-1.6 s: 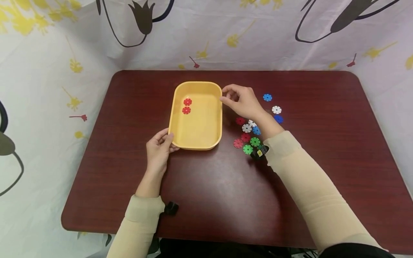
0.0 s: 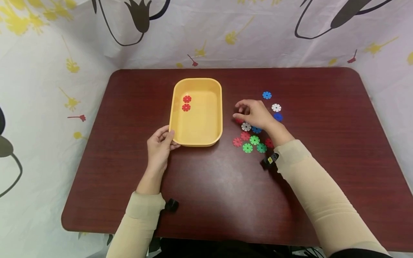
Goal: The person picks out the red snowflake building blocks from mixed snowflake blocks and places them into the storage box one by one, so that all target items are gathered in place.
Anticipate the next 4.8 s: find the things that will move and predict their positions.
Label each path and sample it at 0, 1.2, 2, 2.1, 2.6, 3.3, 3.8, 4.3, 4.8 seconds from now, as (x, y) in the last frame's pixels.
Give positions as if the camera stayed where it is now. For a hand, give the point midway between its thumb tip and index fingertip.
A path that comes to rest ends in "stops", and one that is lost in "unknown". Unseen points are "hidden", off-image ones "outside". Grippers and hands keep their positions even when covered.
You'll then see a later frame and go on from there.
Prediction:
red snowflake block: (239, 120) (239, 119) (240, 119) (241, 118) (241, 117) (241, 117) (241, 116) (240, 111) (237, 102)
right hand: (238, 112) (242, 121) (242, 121) (242, 121) (241, 119) (241, 119) (241, 118) (241, 112) (238, 103)

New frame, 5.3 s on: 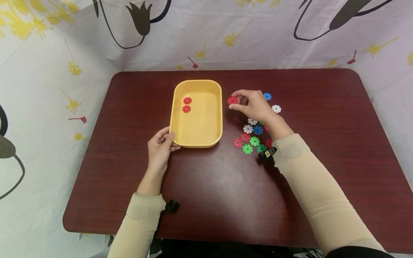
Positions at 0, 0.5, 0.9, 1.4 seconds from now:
red snowflake block: (233, 101) (225, 100) (218, 99) (207, 100)
right hand: (234, 102) (225, 101) (219, 101) (208, 101)

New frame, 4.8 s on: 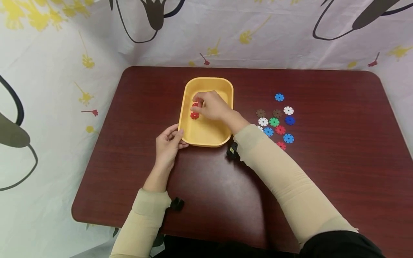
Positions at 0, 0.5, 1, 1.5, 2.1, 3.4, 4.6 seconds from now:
right hand: (196, 106) (206, 97) (216, 94) (227, 95) (237, 99) (247, 118) (247, 136)

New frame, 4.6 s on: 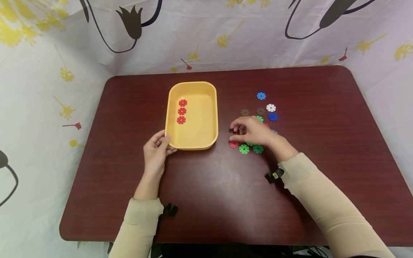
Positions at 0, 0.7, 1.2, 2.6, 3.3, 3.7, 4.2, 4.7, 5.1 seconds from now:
red snowflake block: (234, 144) (234, 144) (233, 142) (232, 141) (233, 131) (235, 121) (234, 113) (230, 108) (222, 108)
right hand: (234, 135) (236, 145) (237, 144) (235, 144) (236, 134) (236, 123) (236, 115) (232, 110) (224, 110)

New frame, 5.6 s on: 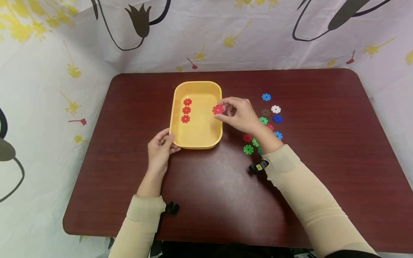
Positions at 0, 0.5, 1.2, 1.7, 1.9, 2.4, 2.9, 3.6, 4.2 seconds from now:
red snowflake block: (218, 110) (210, 110) (201, 111) (192, 113) (190, 115) (184, 117) (183, 120) (185, 126) (185, 127)
right hand: (220, 112) (212, 112) (203, 113) (194, 116) (192, 117) (185, 119) (185, 122) (188, 128) (187, 128)

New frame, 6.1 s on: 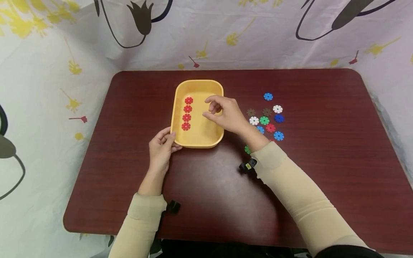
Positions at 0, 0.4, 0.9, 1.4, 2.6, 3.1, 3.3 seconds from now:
right hand: (208, 109) (215, 109) (224, 109) (230, 110) (246, 115) (254, 116) (257, 116)

